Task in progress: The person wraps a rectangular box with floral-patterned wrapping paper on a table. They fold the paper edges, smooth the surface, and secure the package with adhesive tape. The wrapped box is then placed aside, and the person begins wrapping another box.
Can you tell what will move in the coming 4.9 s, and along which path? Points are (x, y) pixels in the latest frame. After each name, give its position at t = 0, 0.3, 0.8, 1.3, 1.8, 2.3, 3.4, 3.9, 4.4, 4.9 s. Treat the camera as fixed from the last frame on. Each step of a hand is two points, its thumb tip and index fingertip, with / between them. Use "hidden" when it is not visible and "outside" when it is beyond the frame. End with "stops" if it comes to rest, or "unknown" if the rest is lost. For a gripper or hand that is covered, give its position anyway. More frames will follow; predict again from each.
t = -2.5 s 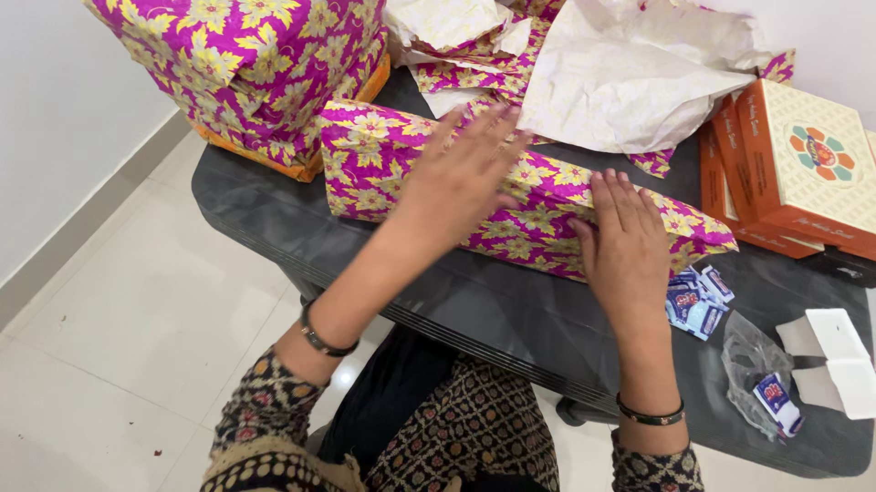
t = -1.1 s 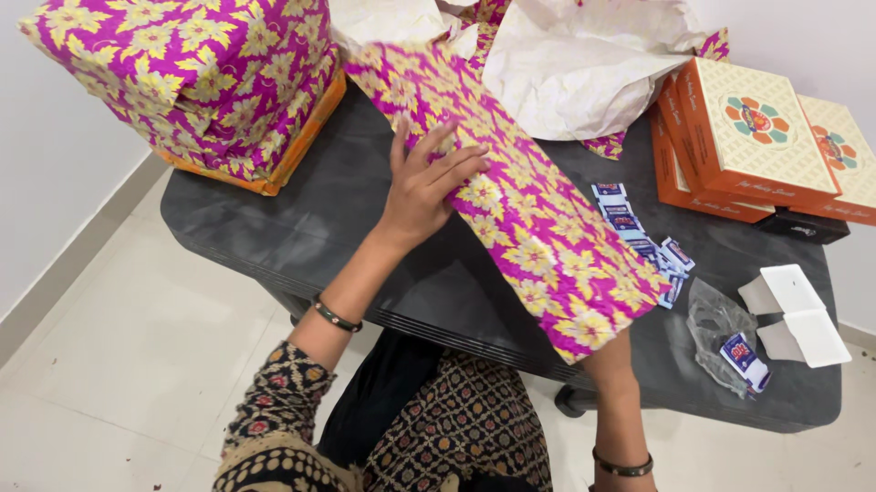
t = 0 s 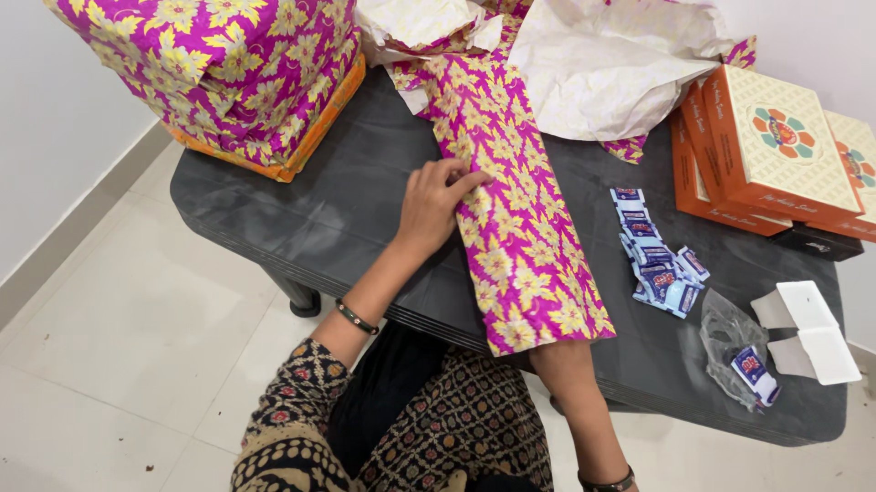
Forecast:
flat box wrapped in magenta floral paper: (517, 208) (520, 183) (478, 175) (530, 193) (509, 208) (507, 209) (508, 208) (504, 210) stops
left hand: (467, 193)/(488, 174) (510, 150)/(526, 129) (534, 168)/(529, 164) (486, 196)/(439, 148) (476, 233)/(457, 187) (435, 247)/(440, 221) (534, 328)/(555, 310) (549, 338)/(554, 320) (523, 342)/(540, 325) (510, 326)/(526, 299)
right hand: (533, 332)/(529, 307) (663, 350)/(643, 341) (565, 252)/(591, 209) (580, 266)/(580, 250) (556, 270)/(571, 254) (571, 294)/(576, 263) (571, 291)/(571, 274) (558, 297)/(562, 264) (549, 303)/(549, 267) (530, 307)/(547, 266)

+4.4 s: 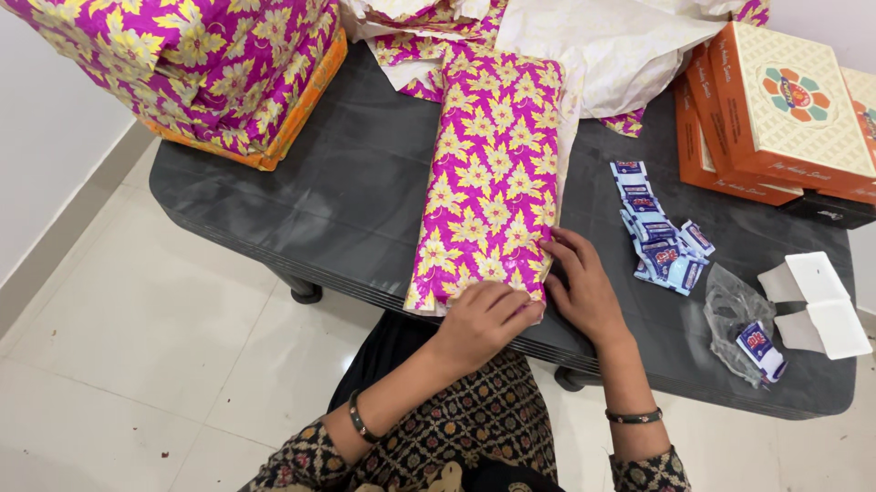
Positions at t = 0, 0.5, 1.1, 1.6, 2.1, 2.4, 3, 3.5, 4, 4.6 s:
left hand: (521, 320)/(538, 302) (507, 304)/(522, 275) (511, 314)/(525, 271) (537, 277)/(537, 228) (534, 260)/(541, 227) (529, 268)/(539, 229) (544, 256)/(534, 235) (420, 251)/(423, 220) (433, 260)/(426, 218) (436, 262)/(429, 210)
right hand: (548, 279)/(547, 242) (528, 283)/(545, 241) (530, 265)/(571, 231) (535, 264)/(555, 259) (519, 319)/(503, 295) (528, 319)/(510, 290) (530, 265)/(551, 240) (526, 267)/(550, 248) (529, 260)/(566, 243) (512, 293)/(504, 277)

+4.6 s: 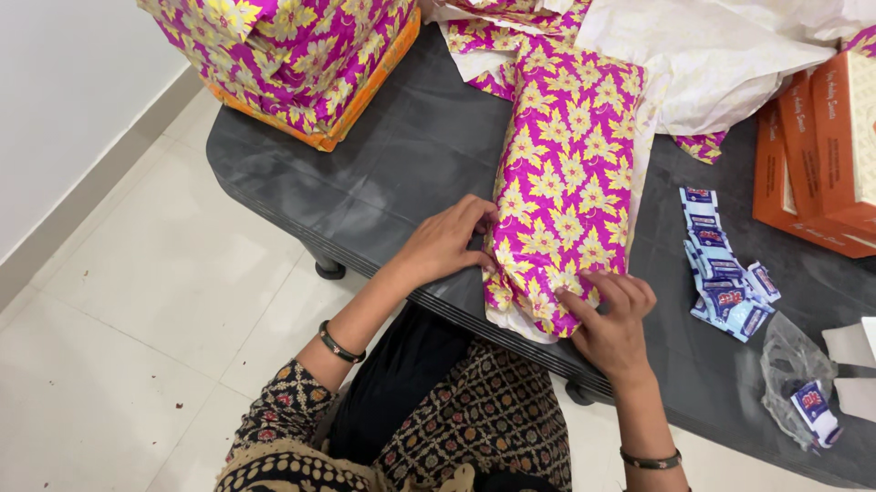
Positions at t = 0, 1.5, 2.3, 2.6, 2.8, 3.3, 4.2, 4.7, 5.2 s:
left hand: (494, 269)/(495, 214) (501, 271)/(509, 217) (509, 280)/(520, 220) (509, 282)/(522, 217) (508, 278)/(522, 216) (506, 281)/(522, 216) (505, 281)/(523, 215) (515, 284)/(536, 234) (528, 295)/(542, 286)
right hand: (568, 311)/(564, 295) (659, 288)/(684, 268) (588, 297)/(620, 262) (502, 352)/(528, 338) (493, 314)/(519, 304) (515, 350)/(525, 335) (618, 346)/(614, 334) (582, 288)/(595, 258) (577, 300)/(570, 285)

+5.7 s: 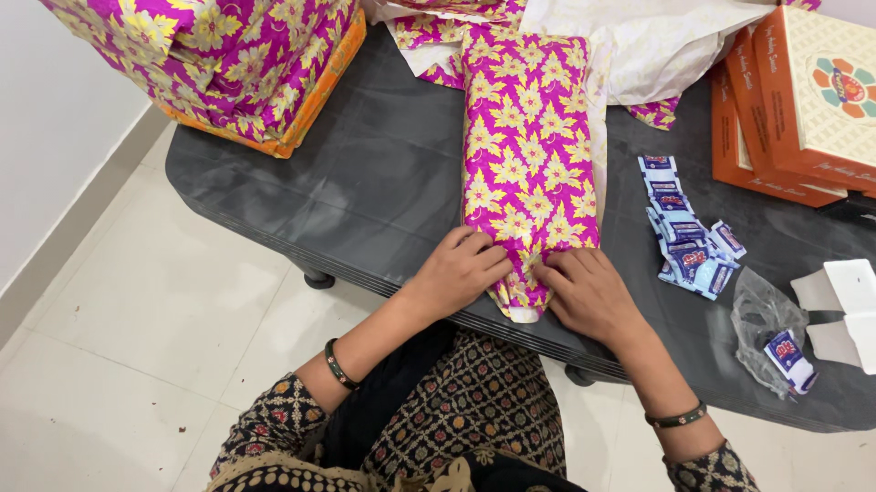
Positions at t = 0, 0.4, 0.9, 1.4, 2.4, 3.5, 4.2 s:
left hand: (498, 275)/(509, 262) (495, 273)/(506, 262) (490, 283)/(504, 273) (497, 308)/(505, 283) (500, 291)/(509, 278) (517, 240)/(516, 226) (512, 231)/(512, 217)
right hand: (545, 290)/(536, 268) (555, 293)/(542, 275) (553, 293)/(544, 281) (542, 327)/(539, 284) (550, 293)/(547, 277) (544, 249)/(554, 247) (549, 240)/(560, 236)

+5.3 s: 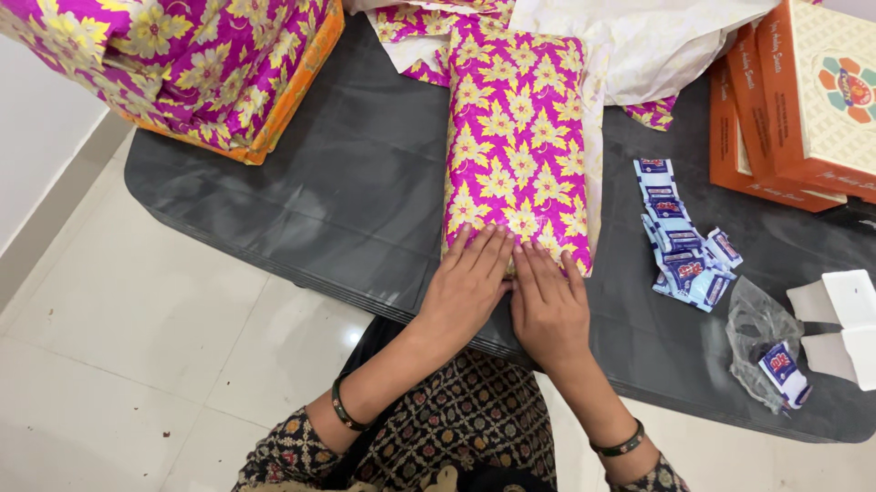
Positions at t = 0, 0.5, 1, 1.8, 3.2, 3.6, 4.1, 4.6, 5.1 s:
left hand: (507, 285)/(509, 237) (508, 283)/(511, 231) (507, 288)/(513, 231) (502, 280)/(517, 242) (522, 285)/(521, 243) (517, 265)/(517, 241) (518, 255)/(514, 242) (515, 246)/(447, 168) (508, 254)/(438, 177)
right hand: (518, 281)/(519, 246) (528, 277)/(531, 242) (537, 270)/(538, 242) (539, 263)/(536, 241) (604, 256)/(618, 232) (594, 247)/(604, 224) (575, 246)/(625, 213) (546, 251)/(624, 202) (558, 262)/(617, 202)

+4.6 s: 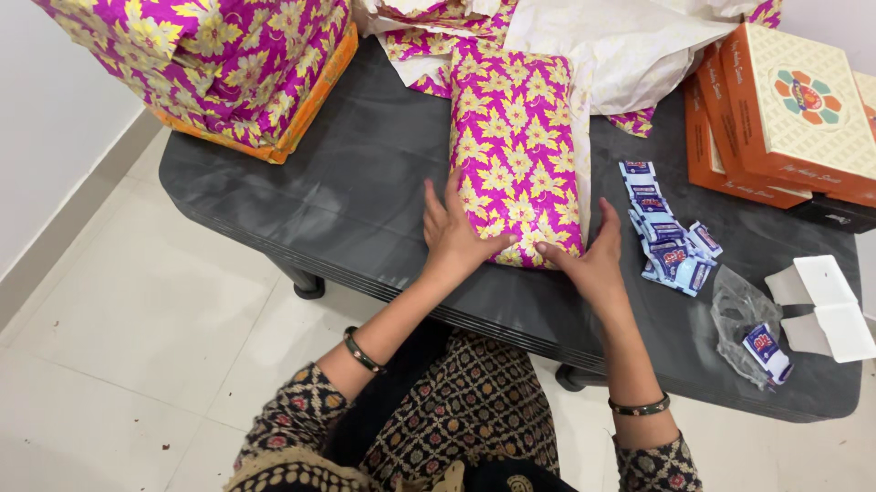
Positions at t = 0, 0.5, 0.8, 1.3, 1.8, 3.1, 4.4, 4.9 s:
flat box wrapped in magenta floral paper: (515, 156) (506, 164) (497, 166) (494, 159) (492, 158) (473, 199) (506, 203) (505, 203)
left hand: (512, 240)/(450, 170) (506, 249)/(441, 180) (509, 264)/(437, 194) (511, 266)/(431, 188) (529, 238)/(440, 192) (457, 300)/(449, 281) (376, 252)/(385, 246) (423, 242)/(422, 224)
right hand: (541, 245)/(610, 201) (551, 254)/(604, 202) (555, 264)/(596, 204) (556, 266)/(601, 206) (568, 270)/(582, 255) (562, 113)/(545, 104) (554, 127)/(551, 108) (597, 249)/(599, 235)

